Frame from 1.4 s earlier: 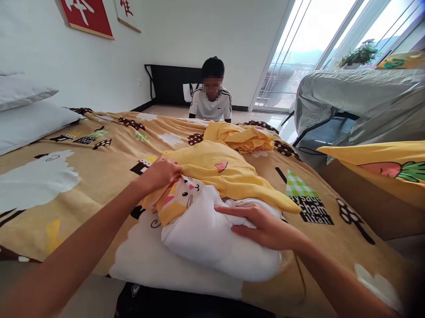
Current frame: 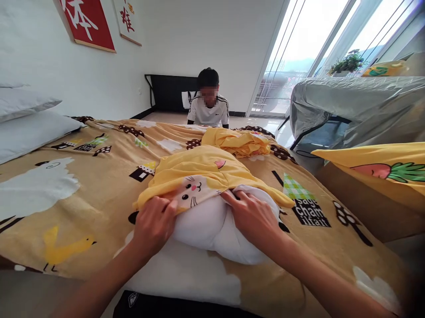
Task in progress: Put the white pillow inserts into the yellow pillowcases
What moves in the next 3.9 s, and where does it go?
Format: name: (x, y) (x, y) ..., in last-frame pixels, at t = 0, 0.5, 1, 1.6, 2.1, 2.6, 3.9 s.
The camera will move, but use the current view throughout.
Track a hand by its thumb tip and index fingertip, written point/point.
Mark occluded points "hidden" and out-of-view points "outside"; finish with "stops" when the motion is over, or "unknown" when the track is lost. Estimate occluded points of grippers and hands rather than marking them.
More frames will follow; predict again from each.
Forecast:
white pillow insert: (219, 226) (230, 204) (226, 197) (225, 212) (222, 219) (223, 221) (210, 239)
yellow pillowcase with rabbit print: (206, 172) (201, 161) (200, 156) (205, 165) (206, 165) (209, 169) (206, 171)
left hand: (170, 207)/(177, 205) (180, 190)/(179, 193) (188, 175)/(191, 169) (197, 190)/(196, 193) (212, 185)/(211, 191) (203, 194)/(200, 189) (226, 194)/(229, 194)
right hand: (237, 205)/(222, 195) (247, 180)/(237, 171) (238, 182)/(233, 165) (211, 187)/(209, 187) (210, 205)/(209, 194) (205, 202)/(201, 194) (228, 234)/(226, 209)

